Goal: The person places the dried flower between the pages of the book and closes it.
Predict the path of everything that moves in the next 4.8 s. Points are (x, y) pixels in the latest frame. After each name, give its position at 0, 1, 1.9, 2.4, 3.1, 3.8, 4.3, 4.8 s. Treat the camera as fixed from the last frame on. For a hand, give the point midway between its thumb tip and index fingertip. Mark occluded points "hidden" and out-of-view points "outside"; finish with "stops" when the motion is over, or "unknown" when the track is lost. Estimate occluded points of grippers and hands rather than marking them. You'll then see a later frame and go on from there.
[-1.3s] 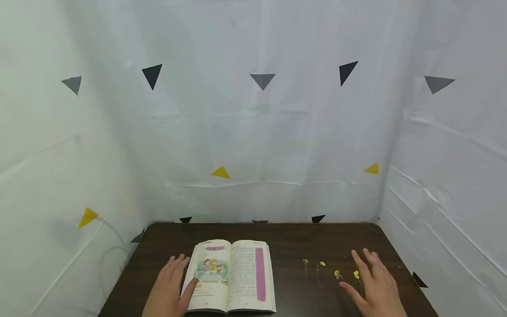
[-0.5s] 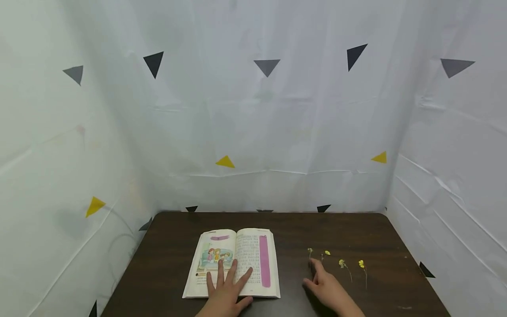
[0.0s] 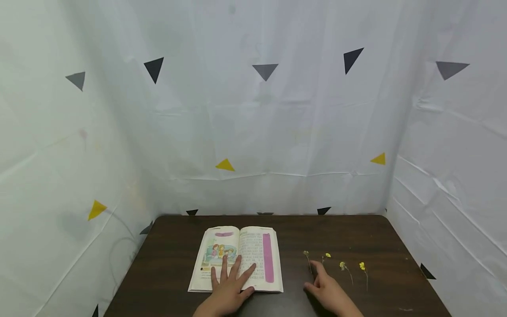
small pale dried flower: (307, 258) (293, 267) (305, 257) (288, 257) (255, 234) (247, 235) (247, 238) (246, 240)
right hand: (305, 267) (308, 269) (316, 268) (299, 268) (263, 243) (255, 243) stops

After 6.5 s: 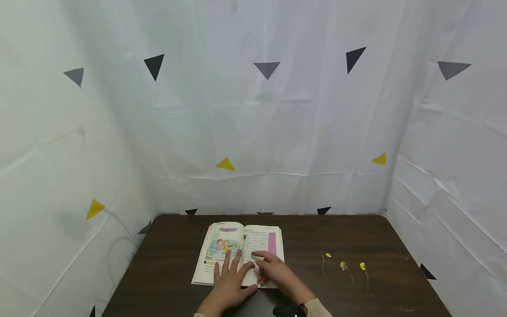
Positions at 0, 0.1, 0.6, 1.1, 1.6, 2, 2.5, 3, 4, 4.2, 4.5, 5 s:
small yellow dried flower: (325, 260) (325, 260) (325, 260) (325, 260) (324, 258) (321, 257) (320, 257) (320, 258) (315, 259) stops
left hand: (257, 269) (260, 269) (263, 268) (264, 267) (267, 266) (268, 264) (266, 263) (265, 262) (263, 269) (262, 270) (261, 271) (255, 273)
right hand: (256, 252) (257, 254) (269, 259) (314, 264) (319, 269) stops

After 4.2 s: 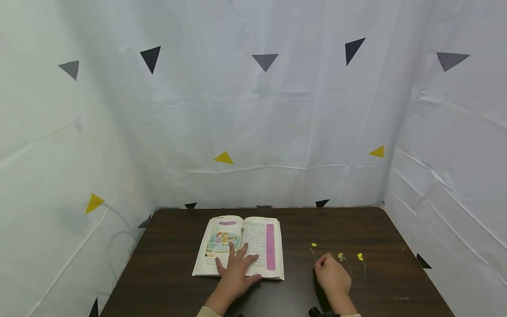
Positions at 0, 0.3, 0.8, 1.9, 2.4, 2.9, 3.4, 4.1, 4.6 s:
small yellow dried flower: (313, 250) (313, 251) (313, 250) (313, 248) (308, 248) (297, 255) (301, 255) (295, 246) (268, 234)
left hand: (262, 262) (261, 263) (254, 265) (248, 266) (235, 257) (218, 247) (249, 262) (258, 273) (259, 273)
right hand: (318, 260) (318, 260) (318, 260) (312, 250) (315, 252) (305, 256) (305, 251) (299, 245) (273, 233)

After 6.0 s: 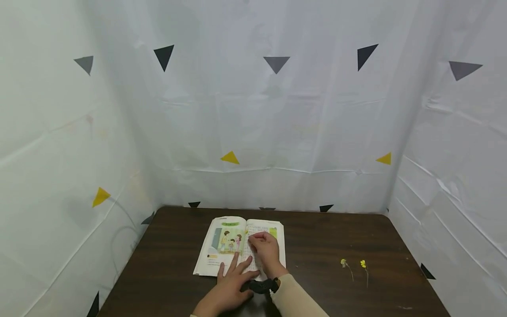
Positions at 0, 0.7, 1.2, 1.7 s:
left hand: (259, 277) (260, 276) (262, 272) (266, 262)

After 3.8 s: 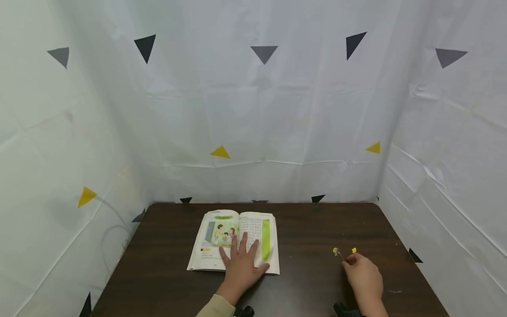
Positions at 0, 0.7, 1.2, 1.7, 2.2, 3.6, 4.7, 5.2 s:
pale yellow-green dried flower: (338, 254) (332, 257) (331, 254) (323, 246) (321, 245) (321, 246) (320, 246) (293, 242)
left hand: (265, 247) (264, 247) (262, 247) (252, 243) (241, 247) (221, 241) (252, 255) (252, 256)
right hand: (342, 258) (340, 261) (337, 260) (320, 251) (319, 251) (319, 252) (318, 252) (293, 247)

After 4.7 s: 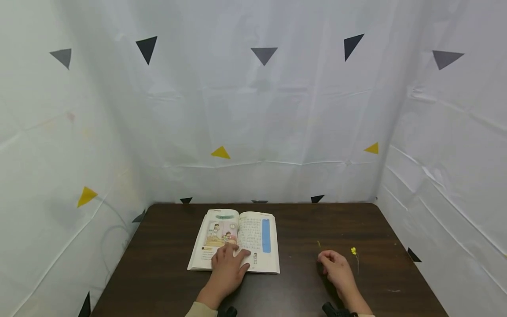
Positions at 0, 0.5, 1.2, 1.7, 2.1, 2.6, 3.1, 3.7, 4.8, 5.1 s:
pale yellow-green dried flower: (319, 246) (293, 242) (254, 226) (242, 227) (238, 229) stops
left hand: (252, 255) (252, 256) (251, 255) (242, 257) (243, 257) (243, 257) (242, 258) (247, 255) (259, 252) (260, 251)
right hand: (318, 252) (293, 246) (253, 230) (248, 230) (247, 230) (248, 229) (245, 231) (240, 231) (247, 227) (247, 231)

